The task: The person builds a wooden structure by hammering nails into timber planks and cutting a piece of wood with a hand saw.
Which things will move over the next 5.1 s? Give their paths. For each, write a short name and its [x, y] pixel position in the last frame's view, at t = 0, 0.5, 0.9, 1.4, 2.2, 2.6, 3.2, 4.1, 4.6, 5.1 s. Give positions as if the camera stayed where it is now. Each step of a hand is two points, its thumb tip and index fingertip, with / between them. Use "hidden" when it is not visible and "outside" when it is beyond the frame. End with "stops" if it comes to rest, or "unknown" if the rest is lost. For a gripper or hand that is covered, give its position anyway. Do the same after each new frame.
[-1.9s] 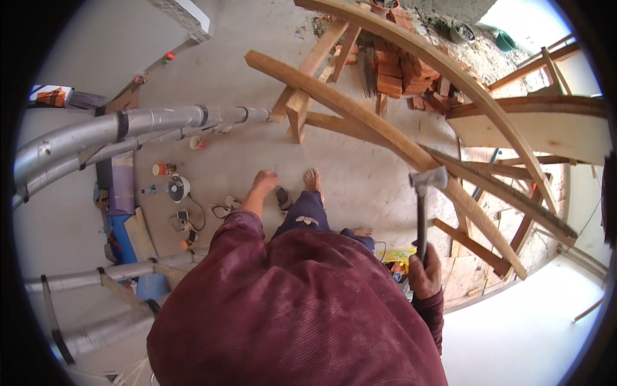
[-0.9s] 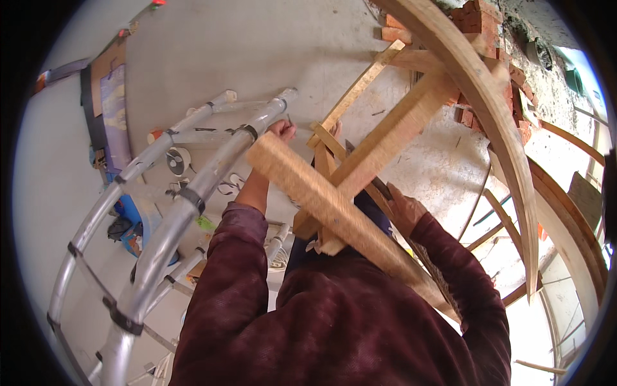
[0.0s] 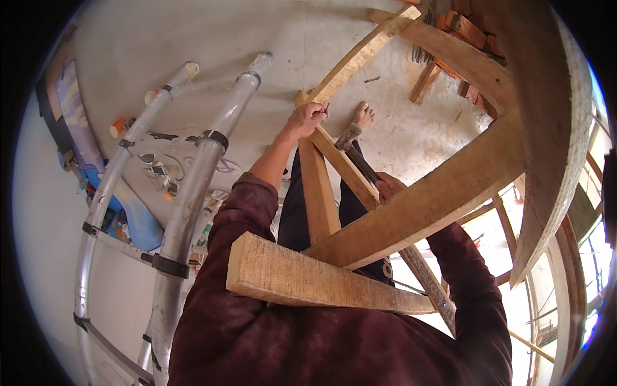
hatchet-style hammer with dark handle: [361, 161] [385, 141] [386, 127] [407, 124] [374, 144] [375, 137] [391, 127] [422, 136] [387, 140] [340, 163]
long steel nail: [326, 109] [332, 116] [335, 121] [334, 124] [329, 129] stops
left hand: [324, 115]/[324, 117] [327, 124]/[326, 127] [329, 126]/[326, 130] [330, 127]/[327, 132] [312, 118]/[305, 122] [312, 119]/[305, 120] [311, 118]/[305, 120] [310, 121]/[304, 122] [312, 121]/[306, 123] [315, 121]/[308, 122]
right hand: [378, 197]/[374, 179] [382, 193]/[387, 182] [373, 176]/[373, 175] [387, 158]/[379, 175] [371, 190]/[375, 184] [380, 173]/[374, 182] [390, 161]/[384, 178] [391, 174]/[386, 188] [371, 168]/[371, 183] [355, 189]/[355, 203]

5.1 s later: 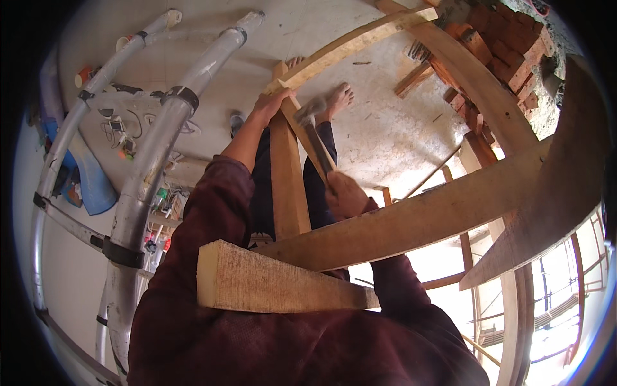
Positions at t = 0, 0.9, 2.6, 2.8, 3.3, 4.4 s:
hatchet-style hammer with dark handle: [317, 145] [323, 259] hidden hidden [357, 91] [354, 80]
left hand: [295, 94]/[285, 94] [221, 176]/[260, 157] [256, 263]/[240, 210] [274, 258]/[247, 225] [262, 253]/[245, 217] [265, 237]/[236, 202]
right hand: [329, 175]/[326, 189] [328, 287]/[332, 276] [389, 142]/[383, 135] [396, 145]/[390, 138] [357, 104]/[341, 105] [356, 88]/[342, 92]

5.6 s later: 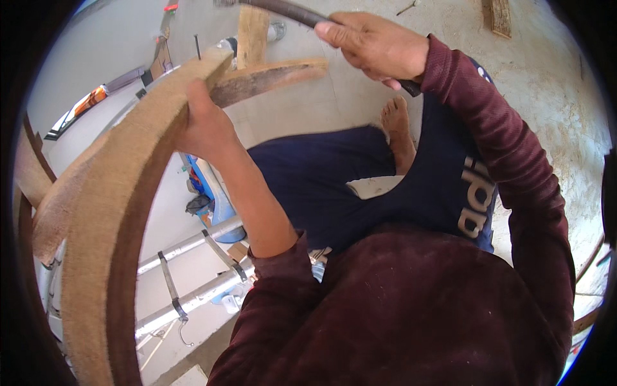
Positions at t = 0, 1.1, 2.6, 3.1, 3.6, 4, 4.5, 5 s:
hatchet-style hammer with dark handle: [294, 13] [263, 52] [264, 39] [257, 31] [257, 35] [247, 35] [259, 50] [238, 58]
left hand: [190, 78]/[162, 90] [209, 109]/[183, 108] [221, 96]/[163, 116] [222, 96]/[172, 104] [224, 97]/[180, 101] [219, 95]/[173, 104] [222, 101]/[178, 107] [225, 96]/[160, 120]
right hand: [319, 23]/[343, 47] [293, 64]/[314, 84] [316, 27]/[320, 45] [301, 28]/[308, 41] [301, 44]/[314, 55] [306, 33]/[306, 37] [312, 52]/[316, 56] [287, 46]/[301, 55]

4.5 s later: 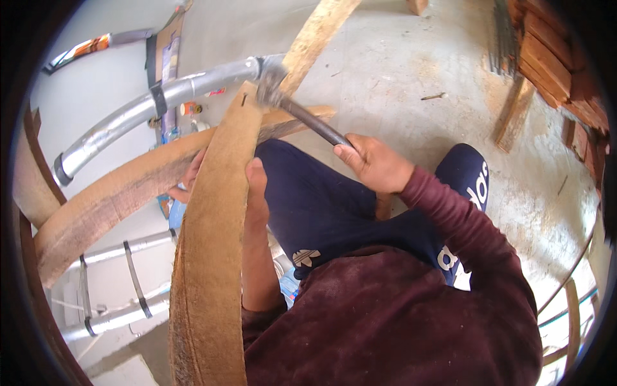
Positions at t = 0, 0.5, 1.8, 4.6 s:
hatchet-style hammer with dark handle: [304, 117] [286, 122] hidden [283, 129]
left hand: [259, 161]/[211, 149] [263, 159]/[188, 155] [265, 155]/[213, 141] [237, 160]/[211, 153]
right hand: [352, 144]/[352, 143] [339, 140]/[341, 142] [414, 96]/[398, 103] [315, 158]/[325, 161]

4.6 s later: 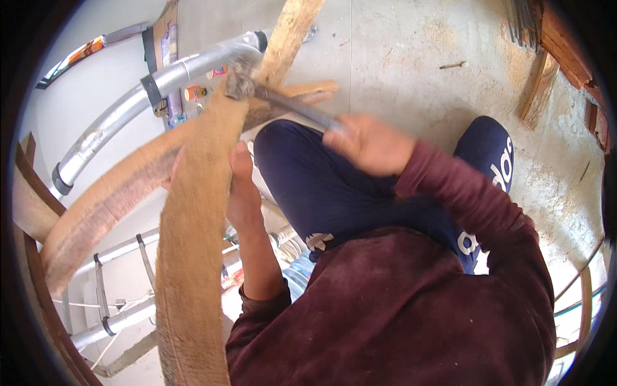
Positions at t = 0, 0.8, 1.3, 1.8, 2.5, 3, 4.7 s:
hatchet-style hammer with dark handle: [289, 104] [468, 135] [420, 257] [447, 229] [458, 266] [402, 362] hidden
left hand: [238, 144]/[209, 139] [175, 270]/[135, 240] [138, 349]/[89, 294] unknown
right hand: [329, 135]/[340, 137] [437, 156]/[436, 157] [414, 206]/[423, 231] [438, 211]/[433, 219] [433, 259]/[425, 269] [381, 358]/[379, 355] [378, 323]/[382, 327]

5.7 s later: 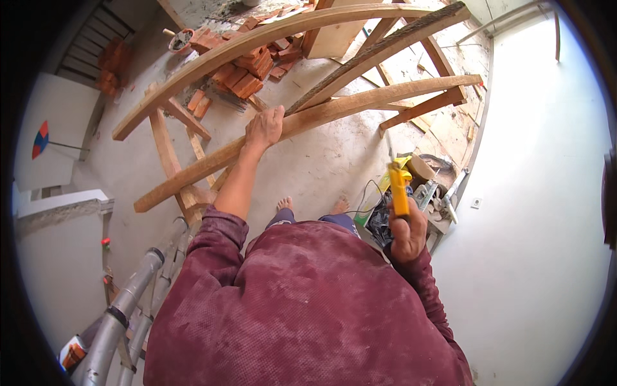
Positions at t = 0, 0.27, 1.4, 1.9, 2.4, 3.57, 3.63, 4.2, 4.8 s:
hand saw with yellow handle: [395, 174] [336, 144] [330, 162] [330, 158] [325, 157] [325, 166] [322, 155] [308, 113] [315, 155]
left hand: [281, 107]/[279, 114] [292, 101]/[290, 110] [304, 101]/[298, 106] [303, 103]/[298, 107] [305, 134]/[296, 115] [295, 132]/[293, 120] [298, 131]/[295, 119] [297, 133]/[298, 119] [292, 133]/[290, 120]
right hand: [398, 220]/[391, 204] [358, 210]/[369, 200] [346, 234]/[365, 227] [349, 232]/[366, 224] [336, 223]/[353, 219] [336, 227]/[352, 223] [335, 219]/[350, 215] [327, 170]/[336, 162] [332, 212]/[346, 207]

